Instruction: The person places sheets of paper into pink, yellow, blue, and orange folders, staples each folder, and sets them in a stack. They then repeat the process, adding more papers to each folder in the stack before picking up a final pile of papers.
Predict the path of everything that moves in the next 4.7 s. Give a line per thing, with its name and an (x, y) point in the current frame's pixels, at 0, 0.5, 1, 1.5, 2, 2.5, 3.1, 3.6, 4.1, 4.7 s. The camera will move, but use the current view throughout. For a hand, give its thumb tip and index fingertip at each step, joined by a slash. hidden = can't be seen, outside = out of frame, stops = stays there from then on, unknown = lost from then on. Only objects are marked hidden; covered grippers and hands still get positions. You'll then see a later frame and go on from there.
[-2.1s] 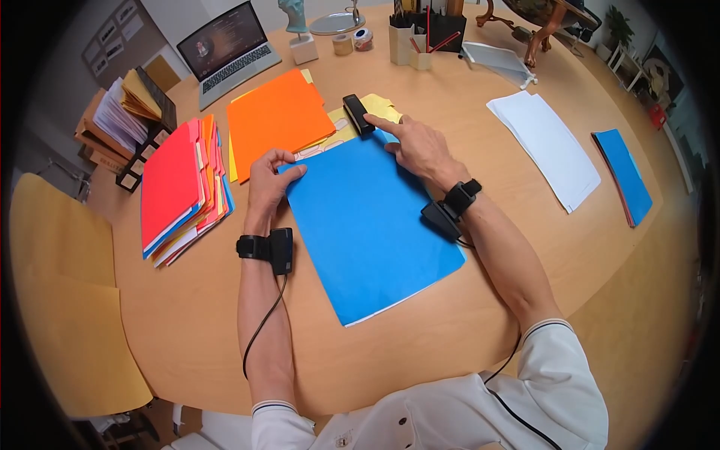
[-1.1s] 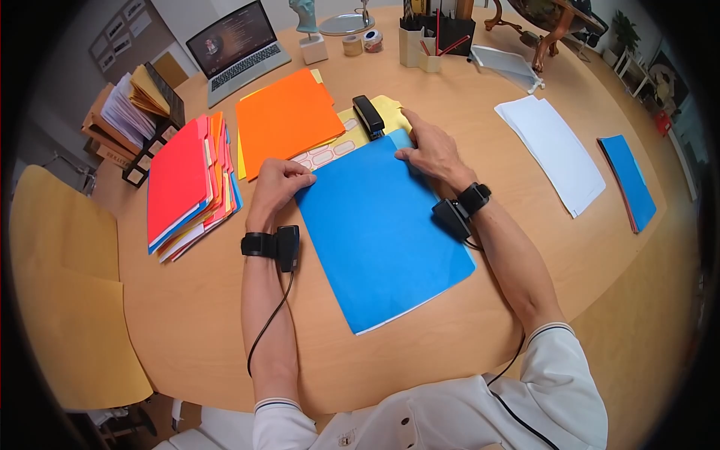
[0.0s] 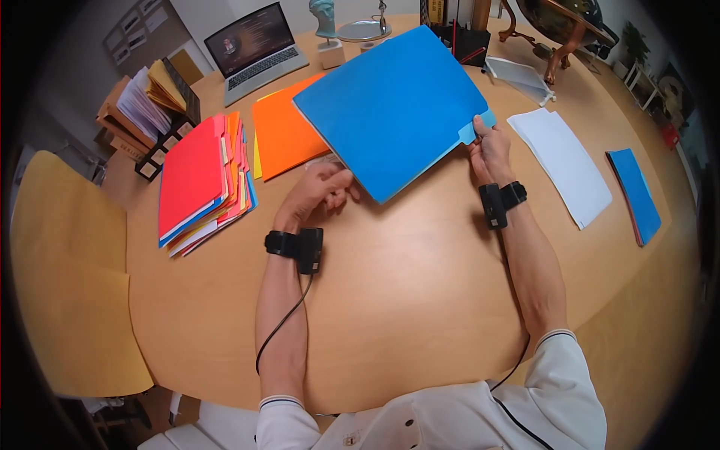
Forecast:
blue folder: (394, 110) (312, 68) (181, 156) (190, 177) stops
orange folder: (283, 129) (283, 129) (283, 129) (283, 129) (283, 129) (305, 124) (307, 123) (310, 121) (314, 121) (368, 109)
left hand: (352, 173)/(353, 183) (313, 146)/(322, 164) (200, 186)/(219, 186) (184, 201)/(217, 198) (286, 173)/(275, 156) (288, 168)/(271, 171) (288, 170)/(254, 173) (275, 164)/(252, 157) (258, 166)/(251, 158) (313, 172)/(304, 139)
right hand: (477, 116)/(475, 111) (483, 107)/(468, 114) (475, 108)/(464, 116) (472, 108)/(463, 117) (469, 110)/(460, 118) (466, 112)/(457, 118) (460, 114)/(455, 122) (456, 115)/(451, 127) stops

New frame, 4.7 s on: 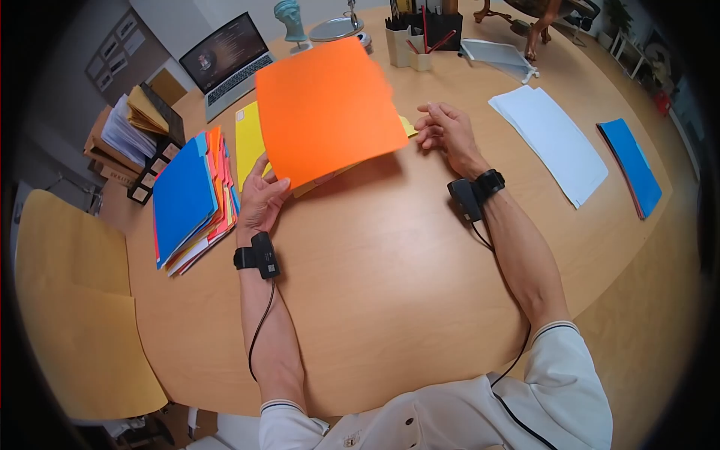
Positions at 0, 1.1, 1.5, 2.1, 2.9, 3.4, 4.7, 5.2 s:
orange folder: (328, 112) (360, 143) (364, 120) (363, 111) (387, 103) (364, 146) (325, 249) (335, 251)
pink-red folder with label: hidden (279, 123) (295, 115) (274, 63) (259, 131) (286, 134) stops
white paper sheet: (550, 142) (550, 142) (550, 142) (550, 142) hidden hidden (560, 139) (534, 97)
left hand: (289, 180)/(278, 148) (296, 163)/(318, 167) (292, 162)/(323, 163) (289, 159)/(320, 157) (233, 172)/(236, 166) (232, 165)/(220, 171) (226, 149)/(250, 155) (247, 162)/(268, 170)
right hand: (429, 105)/(422, 116) (421, 115)/(412, 119) (435, 104)/(428, 108) (437, 95)/(429, 97) (449, 102)/(439, 107) (426, 109)/(420, 116) (531, 124)/(532, 121) (536, 103)/(536, 102)

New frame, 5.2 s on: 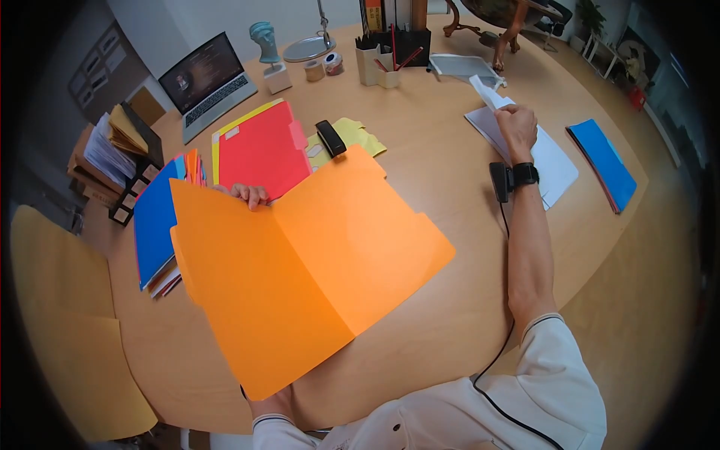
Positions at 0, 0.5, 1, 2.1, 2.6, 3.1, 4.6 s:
orange folder: (312, 268) (301, 273) (292, 276) (377, 241) (376, 250) (359, 248) (354, 214)
white paper sheet: (498, 107) (361, 164) (343, 250) (373, 343) (393, 348) (356, 348) hidden
left hand: (224, 183)/(244, 191) (223, 204)/(238, 202) (223, 195)/(239, 205) (317, 219)/(296, 194) (312, 225)/(296, 204) (291, 205)/(282, 190) (279, 198)/(274, 174)
right hand: (502, 112)/(502, 111) (418, 86)/(409, 98) (355, 178)/(363, 190) (376, 172)/(367, 173) (385, 156)/(391, 166) (368, 178)/(370, 173) (384, 136)/(387, 143)

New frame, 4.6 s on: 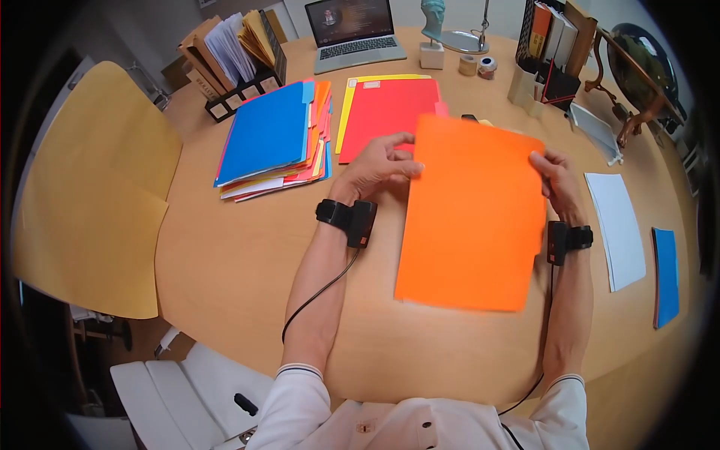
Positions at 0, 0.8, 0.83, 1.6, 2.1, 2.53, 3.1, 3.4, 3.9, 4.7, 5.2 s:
orange folder: (472, 214) (398, 71) (378, 63) (262, 126) stops
pink-red folder with label: (386, 115) (386, 115) (386, 115) (386, 115) (386, 115) (393, 120) (425, 73) (483, 120) (445, 198) (394, 232) (387, 240)
left hand: (422, 166)/(419, 142) (376, 108)/(376, 99) (361, 102)/(362, 94) (228, 147)/(242, 159) (327, 114)/(318, 125) (371, 155)/(337, 147) (372, 118)/(372, 115) (423, 144)/(420, 140) (406, 113)/(400, 101) (347, 133)/(367, 135) (361, 134)/(373, 142)
right hand: (529, 160)/(528, 167) (548, 146)/(535, 144) (545, 149)/(533, 147) (528, 156)/(521, 157) (523, 158)/(516, 158) (521, 159)/(514, 159) (538, 144)/(520, 142) (565, 127)/(547, 120) (511, 149)/(495, 158) (505, 156)/(490, 162) (574, 176)/(577, 182)

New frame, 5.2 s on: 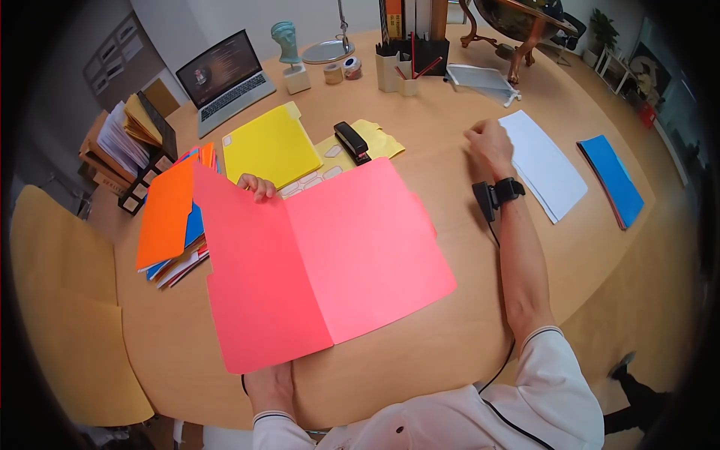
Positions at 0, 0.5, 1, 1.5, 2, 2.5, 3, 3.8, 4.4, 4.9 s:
pink-red folder with label: (311, 270) (314, 269) (313, 266) (315, 271) (303, 279) (306, 279) (382, 251) (394, 255) (397, 258) (377, 250)
white paper sheet: (541, 164) (539, 160) (519, 133) (336, 168) (357, 242) (365, 244) hidden hidden hidden hidden
stack of white paper: (541, 166) (541, 166) (524, 160) (469, 168) (494, 158) stops
left hand: (240, 188)/(253, 191) (251, 191)/(259, 195) (254, 191)/(261, 192) (250, 189)/(262, 191) (259, 185)/(271, 190) (288, 180)/(295, 186) (338, 213)/(312, 190) (350, 216)/(323, 196) (336, 194)/(330, 190) (296, 194)/(297, 187)
right hand: (466, 134)/(473, 139) (518, 150)/(519, 145) (517, 130)/(518, 131) (395, 134)/(377, 134) (380, 191)/(384, 193) (387, 189)/(389, 190) (406, 165)/(412, 176) (394, 178)/(405, 179) (395, 184)/(407, 183) (384, 173)/(391, 178)

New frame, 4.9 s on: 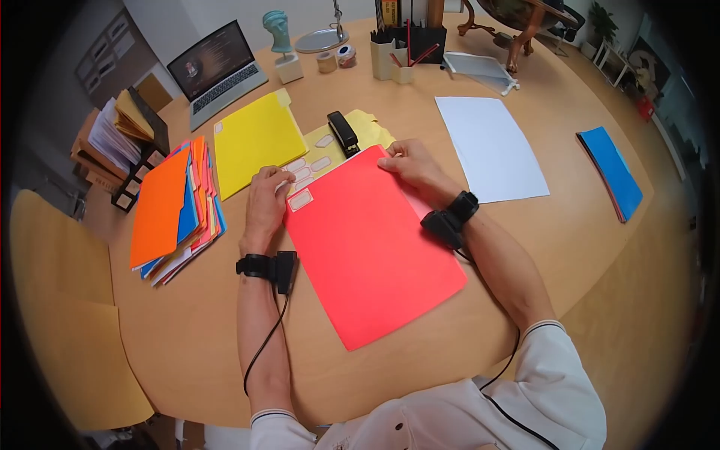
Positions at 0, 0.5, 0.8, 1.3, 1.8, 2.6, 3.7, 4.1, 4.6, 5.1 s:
pink-red folder with label: (372, 242) (352, 238) (347, 243) (348, 240) (353, 240) (356, 242) (326, 104) (322, 100) (133, 145) (148, 212)
left hand: (289, 185)/(289, 179) (280, 176)/(277, 172) (286, 188)/(280, 179) (281, 186)/(276, 182) (274, 184)/(273, 185) (285, 198)/(283, 198) (301, 184)/(309, 182) (283, 165)/(296, 170) (161, 189)/(170, 184) (158, 224)/(170, 227)
right hand: (379, 163)/(387, 168) (372, 160)/(375, 164) (368, 162)/(373, 150) (368, 160)/(345, 135) (366, 164)/(362, 117) (369, 165)/(369, 134) (409, 115)/(409, 115) (409, 111)/(409, 112) (411, 108)/(405, 115) (407, 109)/(402, 115)

